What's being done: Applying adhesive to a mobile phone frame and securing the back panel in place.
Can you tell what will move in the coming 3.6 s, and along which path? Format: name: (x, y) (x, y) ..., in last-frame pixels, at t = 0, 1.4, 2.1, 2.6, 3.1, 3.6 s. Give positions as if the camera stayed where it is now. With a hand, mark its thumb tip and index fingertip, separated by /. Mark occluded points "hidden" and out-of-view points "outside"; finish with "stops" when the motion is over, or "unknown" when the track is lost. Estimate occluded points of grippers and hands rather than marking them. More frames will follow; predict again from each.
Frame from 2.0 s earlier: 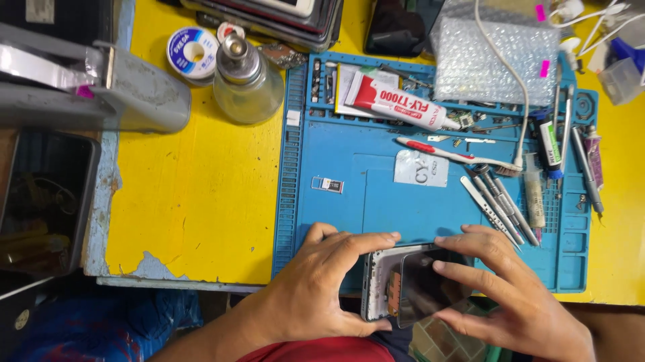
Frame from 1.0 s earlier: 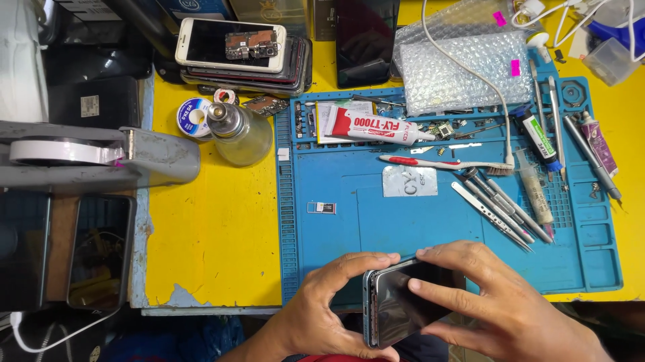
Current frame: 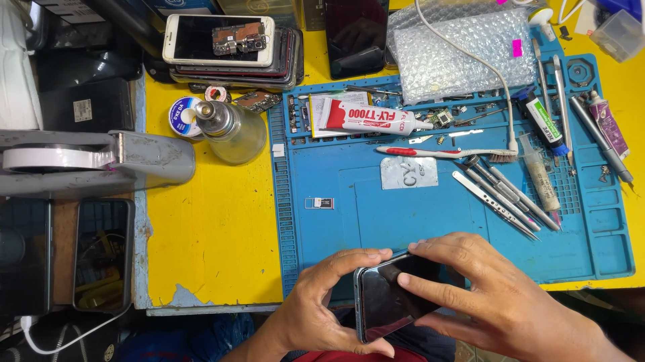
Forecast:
light blue smartphone: (397, 296) (397, 296) (398, 298) (390, 287) (382, 282) (384, 281)
left hand: (388, 356)/(378, 258) (385, 360)/(377, 261) (382, 361)/(375, 265) (371, 339)/(364, 258) (354, 307)/(358, 273) (351, 305)/(355, 275)
right hand: (422, 324)/(400, 279) (418, 326)/(395, 282) (413, 325)/(395, 286) (403, 317)/(384, 290) (395, 324)/(369, 290) (398, 312)/(366, 292)

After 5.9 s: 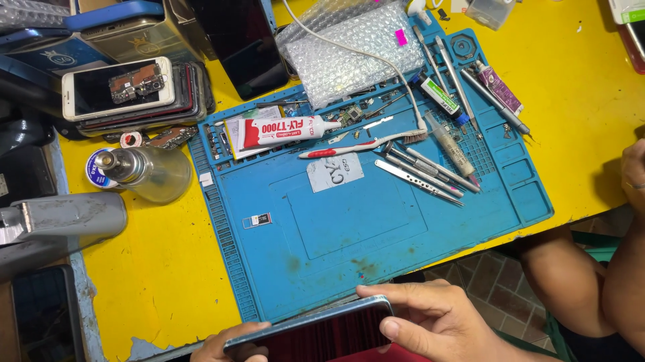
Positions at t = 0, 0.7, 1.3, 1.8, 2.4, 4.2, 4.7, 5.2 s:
light blue smartphone: (310, 334) (318, 340) (324, 336) (306, 337) (295, 357) hidden hidden outside
gray tape dispenser: (40, 229) (40, 229) (40, 229) (40, 229) (40, 229) outside (259, 304) (347, 230)
left hand: (268, 358)/(265, 323) (274, 361)/(281, 329) (297, 325)/(295, 299) (290, 303)/(300, 290) (287, 322)/(300, 306) unknown
right hand: (381, 324)/(362, 292) (382, 331)/(368, 310) (352, 348)/(351, 332) (325, 361)/(331, 350) (327, 296)/(307, 260) (21, 325)/(24, 269) outside/(349, 361) (361, 297)/(400, 282)

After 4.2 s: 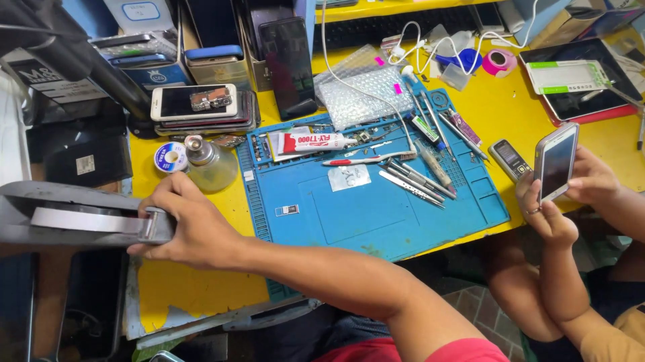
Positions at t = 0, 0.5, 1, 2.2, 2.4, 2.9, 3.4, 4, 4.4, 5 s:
gray tape dispenser: (73, 217) (313, 250) (368, 214) stops
right hand: (135, 255)/(141, 215) (374, 297)/(388, 271) (384, 254)/(412, 241) (431, 267)/(429, 272) (431, 267)/(431, 272) (438, 270)/(436, 272) (435, 274)/(435, 277) (440, 276)/(433, 271) (419, 267)/(420, 268) (419, 280)/(424, 241)

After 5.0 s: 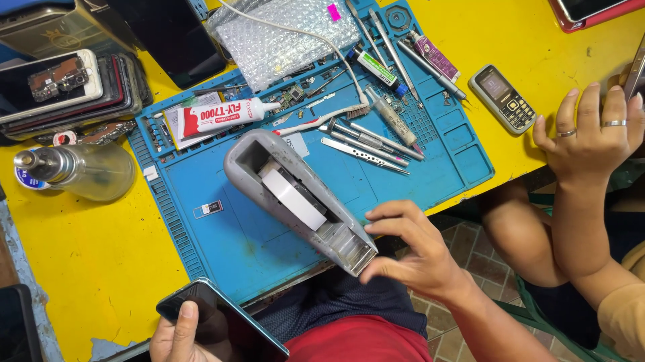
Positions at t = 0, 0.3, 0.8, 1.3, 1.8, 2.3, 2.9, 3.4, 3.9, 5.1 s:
light blue smartphone: (222, 326) (225, 331) (229, 326) (244, 316) (244, 317) (242, 316) (249, 316) (291, 326) (306, 333) (310, 330)
gray tape dispenser: (295, 200) (298, 202) (316, 180) stops
left hand: (192, 305)/(188, 292) (191, 305)/(198, 286) (203, 307)/(214, 292) (227, 301)/(230, 285) (228, 298)/(232, 280) (225, 300)/(232, 283) (234, 299)/(238, 280) (284, 294)/(290, 274) (311, 310)/(319, 293) (317, 321)/(316, 313)
right hand: (363, 280)/(369, 230) (342, 294)/(347, 223) (325, 251)/(354, 225) (370, 253)/(362, 239) (364, 249)/(365, 247) (381, 259)/(381, 255) (382, 263)/(380, 260) (395, 269)/(395, 274) (345, 332)/(355, 326) (340, 321)/(356, 321)

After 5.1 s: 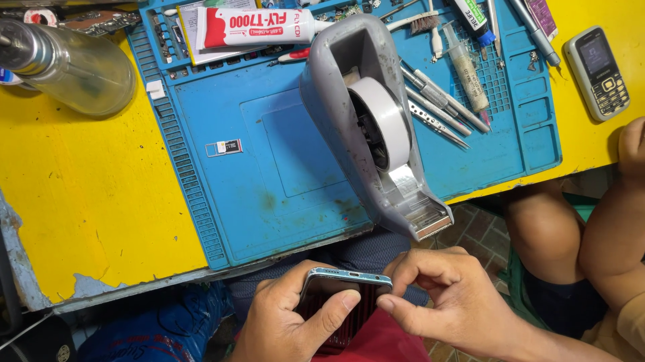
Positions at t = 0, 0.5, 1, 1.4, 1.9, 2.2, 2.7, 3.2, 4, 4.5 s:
light blue smartphone: (341, 306) (340, 303) (337, 313) (338, 317) (329, 316) (317, 319) (307, 337) (308, 348) (296, 341) (296, 338)
left hand: (351, 297)/(345, 286) (350, 291)/(341, 293) (342, 292)/(351, 285) (339, 297)/(363, 296) (321, 291)/(338, 318) (309, 302)/(318, 309) (296, 319)/(321, 324) (301, 318)/(328, 298) (304, 289)/(318, 314) (306, 291)/(318, 305)
right hand: (380, 302)/(398, 304) (373, 309)/(397, 303) (381, 322)/(385, 323) (370, 323)/(368, 324) (350, 326)/(354, 331) (331, 348)/(345, 351) (329, 361)/(315, 344) outside/(314, 357) (320, 325)/(310, 327) (306, 329)/(309, 317)

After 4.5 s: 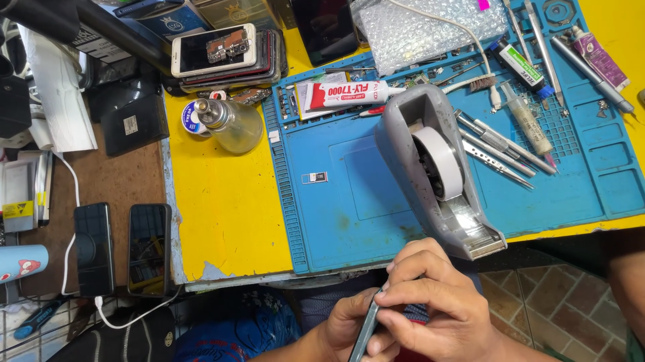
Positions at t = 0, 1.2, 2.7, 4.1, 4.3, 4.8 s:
light blue smartphone: (365, 328) (358, 328) (339, 309) (314, 263) (320, 250) (342, 271)
left hand: (374, 299)/(384, 313) (364, 339)/(366, 314) (350, 358)/(361, 336) (350, 269)/(339, 255) (352, 263)/(350, 255) (352, 263)/(369, 238)
right hand: (376, 309)/(379, 297) (383, 355)/(390, 319) (381, 346)/(370, 331) (348, 268)/(347, 247) (362, 262)/(352, 237) (502, 299)/(501, 279)

